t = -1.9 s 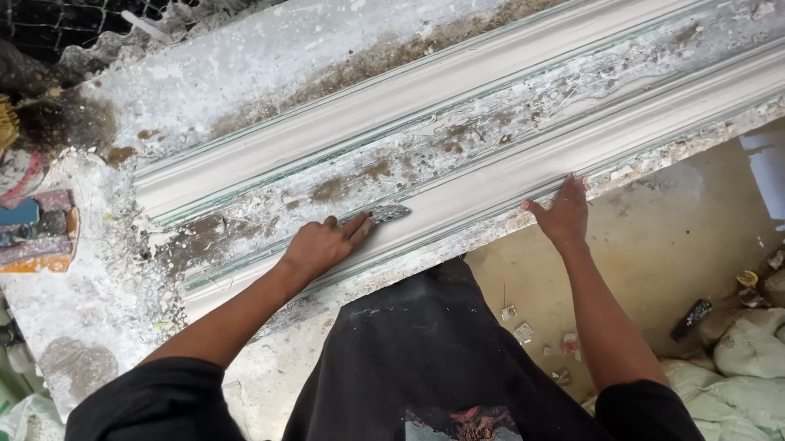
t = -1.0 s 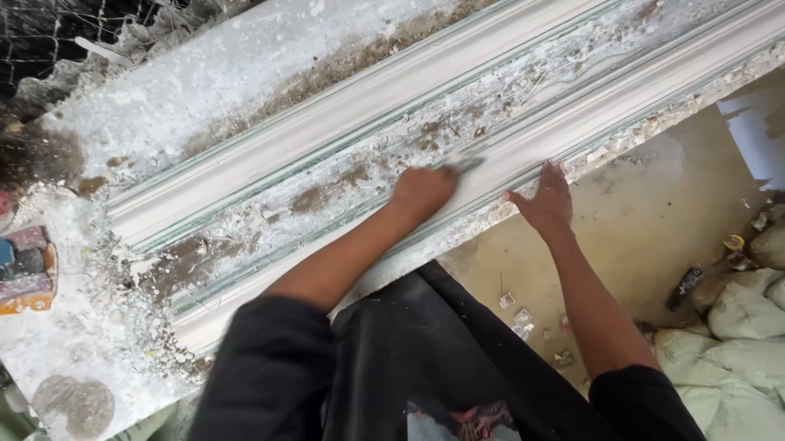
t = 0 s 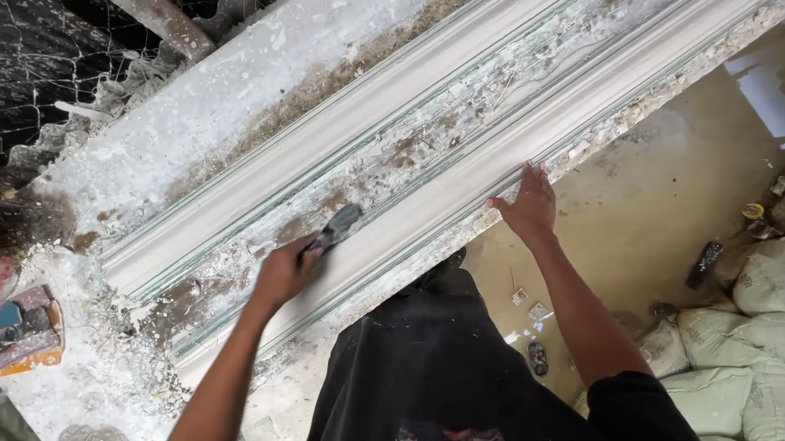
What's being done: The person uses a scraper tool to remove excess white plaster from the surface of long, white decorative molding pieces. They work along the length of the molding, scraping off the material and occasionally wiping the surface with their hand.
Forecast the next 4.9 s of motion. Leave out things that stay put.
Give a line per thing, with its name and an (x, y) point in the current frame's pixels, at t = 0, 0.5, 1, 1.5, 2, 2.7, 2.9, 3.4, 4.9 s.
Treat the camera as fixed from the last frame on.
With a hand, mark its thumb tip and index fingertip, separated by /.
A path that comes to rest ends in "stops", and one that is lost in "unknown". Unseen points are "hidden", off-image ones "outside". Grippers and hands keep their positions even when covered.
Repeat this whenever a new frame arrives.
metal scraper with dark handle: (329, 234) (432, 171) (473, 151) (456, 149) (371, 200) (440, 162) (341, 227) (445, 157) (551, 94)
left hand: (318, 252)/(317, 233) (422, 180)/(424, 178) (446, 178)/(465, 152) (451, 158)/(444, 160) (361, 213)/(349, 212) (420, 184)/(412, 184) (337, 244)/(322, 234) (437, 177)/(429, 174) (540, 91)/(534, 97)
right hand: (485, 201)/(530, 163) (485, 204)/(528, 163) (487, 195)/(529, 158) (606, 131)/(634, 95) (605, 123)/(654, 78) (639, 125)/(646, 118) (669, 172)/(675, 166) (654, 149)/(655, 158) (667, 78)/(651, 89)

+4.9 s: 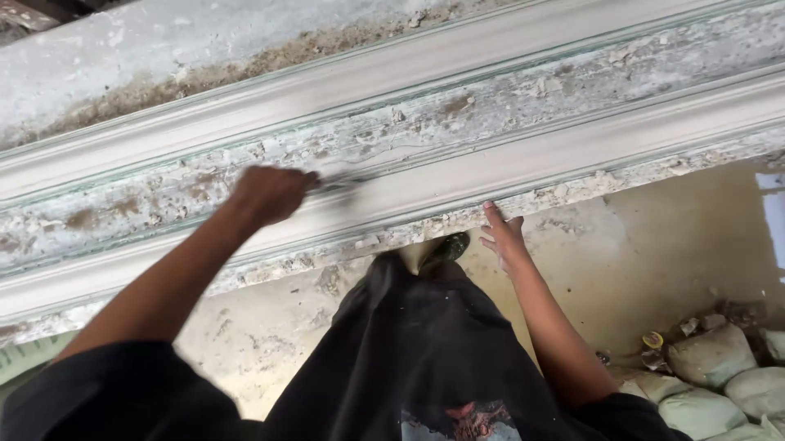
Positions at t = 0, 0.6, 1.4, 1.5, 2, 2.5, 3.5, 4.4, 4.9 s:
metal scraper with dark handle: (329, 185) (493, 160) (529, 145) (583, 132) (466, 150) (522, 137) (565, 123) (386, 173) (533, 134)
left hand: (304, 181)/(317, 181) (467, 174)/(468, 173) (497, 161)/(505, 153) (554, 149)/(551, 150) (460, 157)/(447, 154) (503, 154)/(495, 153) (545, 134)/(533, 136) (378, 193)/(366, 185) (511, 148)/(496, 153)
right hand: (485, 206)/(496, 206) (485, 215)/(501, 211) (474, 225)/(507, 203) (495, 232)/(517, 212) (643, 206)/(633, 212) (633, 171)/(635, 184) (627, 173)/(631, 190) stops

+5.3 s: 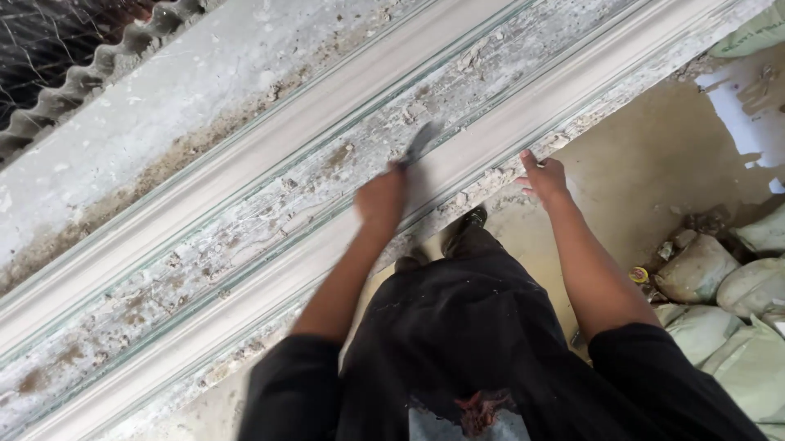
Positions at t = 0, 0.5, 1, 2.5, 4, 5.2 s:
metal scraper with dark handle: (415, 148) (314, 221) (463, 115) (447, 137) (552, 83) (491, 108)
left hand: (397, 177)/(390, 170) (311, 236)/(303, 233) (452, 136)/(438, 142) (441, 160)/(428, 156) (520, 111)/(533, 86) (491, 124)/(472, 117)
right hand: (522, 152)/(527, 166) (519, 151)/(526, 165) (519, 153)/(526, 170) (617, 75)/(660, 39) (616, 77)/(662, 39) outside

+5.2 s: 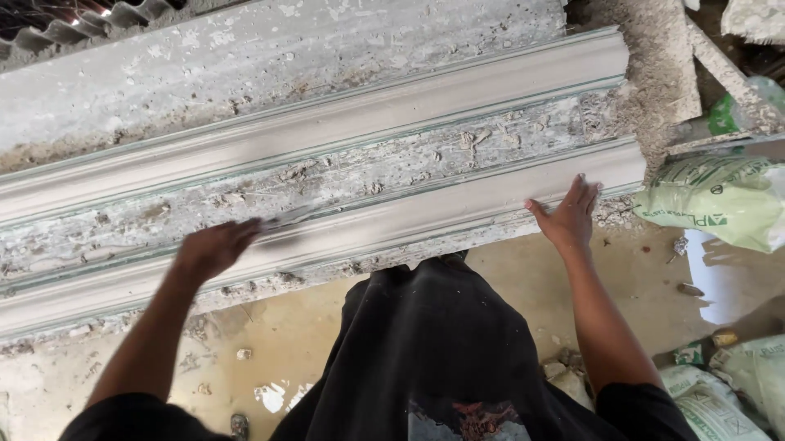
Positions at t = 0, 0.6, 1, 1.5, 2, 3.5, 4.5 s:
metal scraper with dark handle: (277, 222) (383, 194) (428, 185) (430, 199) (433, 194) (473, 178) (544, 162)
left hand: (259, 238)/(261, 222) (361, 206)/(362, 203) (409, 201)/(405, 196) (391, 212)/(412, 194) (395, 208)/(415, 192) (454, 193)/(459, 180) (524, 172)/(533, 161)
right hand: (524, 203)/(586, 174) (521, 207)/(582, 179) (523, 204)/(583, 177) (524, 203)/(582, 177) (556, 200)/(595, 173) (581, 193)/(638, 166) (580, 192)/(633, 166)

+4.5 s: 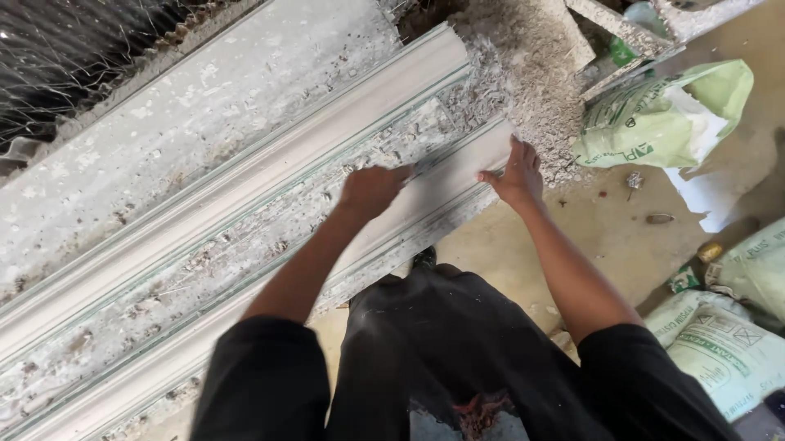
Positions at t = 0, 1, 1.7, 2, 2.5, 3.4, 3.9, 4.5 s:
metal scraper with dark handle: (418, 168) (513, 122) (487, 122) (409, 164) (498, 115) (464, 101) (456, 137) (476, 125)
left hand: (403, 184)/(409, 170) (499, 140)/(492, 138) (476, 134)/(463, 142) (396, 176)/(390, 180) (496, 124)/(485, 134) (454, 117)/(455, 96) (438, 142)/(443, 135) (446, 138)/(449, 136)

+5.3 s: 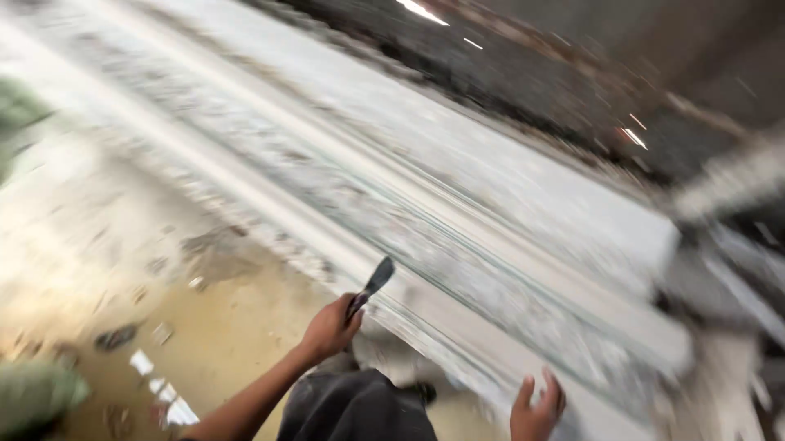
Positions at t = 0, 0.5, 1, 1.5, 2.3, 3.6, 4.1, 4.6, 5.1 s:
metal scraper with dark handle: (370, 287) (130, 324) (10, 309) outside outside outside outside outside outside
left hand: (362, 312)/(357, 300) (135, 346)/(124, 335) (16, 319)/(20, 318) outside outside outside outside outside outside
right hand: (528, 375)/(547, 367) (297, 270)/(302, 267) (91, 245)/(100, 244) outside outside outside outside outside/(0, 41) outside

